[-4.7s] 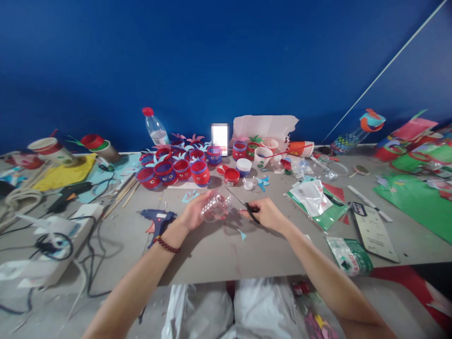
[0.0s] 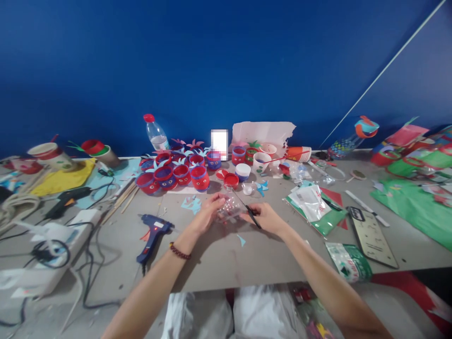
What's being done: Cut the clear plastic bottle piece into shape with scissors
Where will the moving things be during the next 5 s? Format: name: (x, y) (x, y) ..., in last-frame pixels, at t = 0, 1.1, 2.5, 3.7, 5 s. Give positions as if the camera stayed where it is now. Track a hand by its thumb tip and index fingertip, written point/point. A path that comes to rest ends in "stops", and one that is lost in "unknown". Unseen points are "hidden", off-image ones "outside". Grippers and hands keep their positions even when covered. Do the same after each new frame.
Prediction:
clear plastic bottle piece: (229, 207) (220, 201) (224, 199) stops
left hand: (227, 198)/(227, 200) (213, 192)/(227, 190) (222, 199)/(221, 188) (226, 200)/(222, 188) (227, 204)/(224, 190)

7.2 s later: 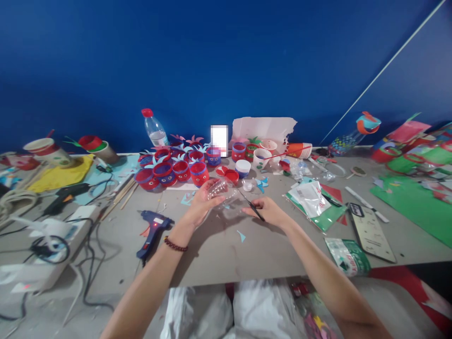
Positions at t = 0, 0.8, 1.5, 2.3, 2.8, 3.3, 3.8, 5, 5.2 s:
clear plastic bottle piece: (220, 191) (220, 191) (220, 192) (224, 195) (225, 196) (226, 200) (221, 198) (216, 191) (217, 191)
left hand: (224, 197)/(220, 182) (225, 198)/(220, 182) (224, 197)/(220, 182) (227, 201)/(224, 187) (226, 198)/(224, 186) (225, 199)/(227, 190) (217, 188)/(225, 187) (227, 198)/(217, 182) (228, 199)/(216, 181)

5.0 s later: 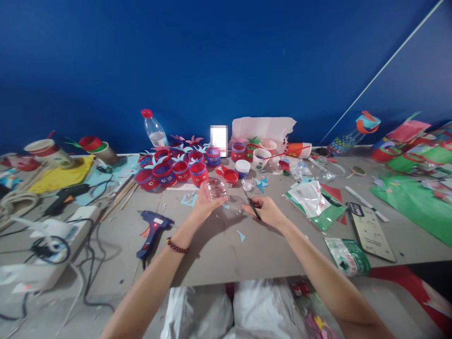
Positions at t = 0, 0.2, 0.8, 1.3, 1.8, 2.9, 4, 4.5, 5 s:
clear plastic bottle piece: (215, 191) (216, 191) (220, 193) (223, 196) (223, 196) (227, 201) (227, 201) (225, 201) (229, 205)
left hand: (226, 198)/(216, 182) (228, 199)/(216, 181) (227, 199)/(217, 181) (230, 201)/(222, 183) (230, 201)/(221, 183) (232, 209)/(227, 191) (231, 208)/(226, 190) (230, 208)/(226, 190) (234, 215)/(231, 194)

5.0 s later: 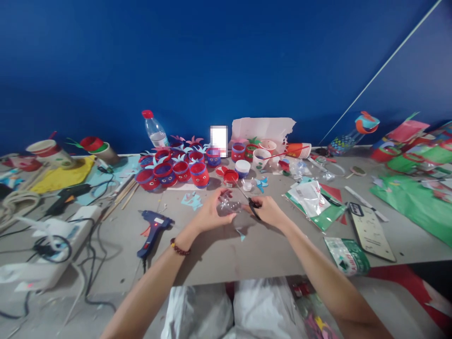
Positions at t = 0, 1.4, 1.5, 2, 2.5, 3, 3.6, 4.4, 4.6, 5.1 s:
clear plastic bottle piece: (229, 204) (231, 209) (229, 203) (222, 198) stops
black-handled scissors: (249, 202) (267, 186) (261, 188) (254, 196) (253, 197) (245, 202) stops
left hand: (234, 215)/(231, 193) (232, 216)/(237, 198) (227, 206)/(231, 193) (223, 197)/(223, 187) (228, 201)/(221, 187) stops
right hand: (242, 207)/(256, 213) (253, 189)/(255, 192) (251, 192)/(253, 194) (245, 200)/(249, 203) (244, 204)/(249, 205) (242, 210)/(255, 212) (242, 209)/(254, 216) stops

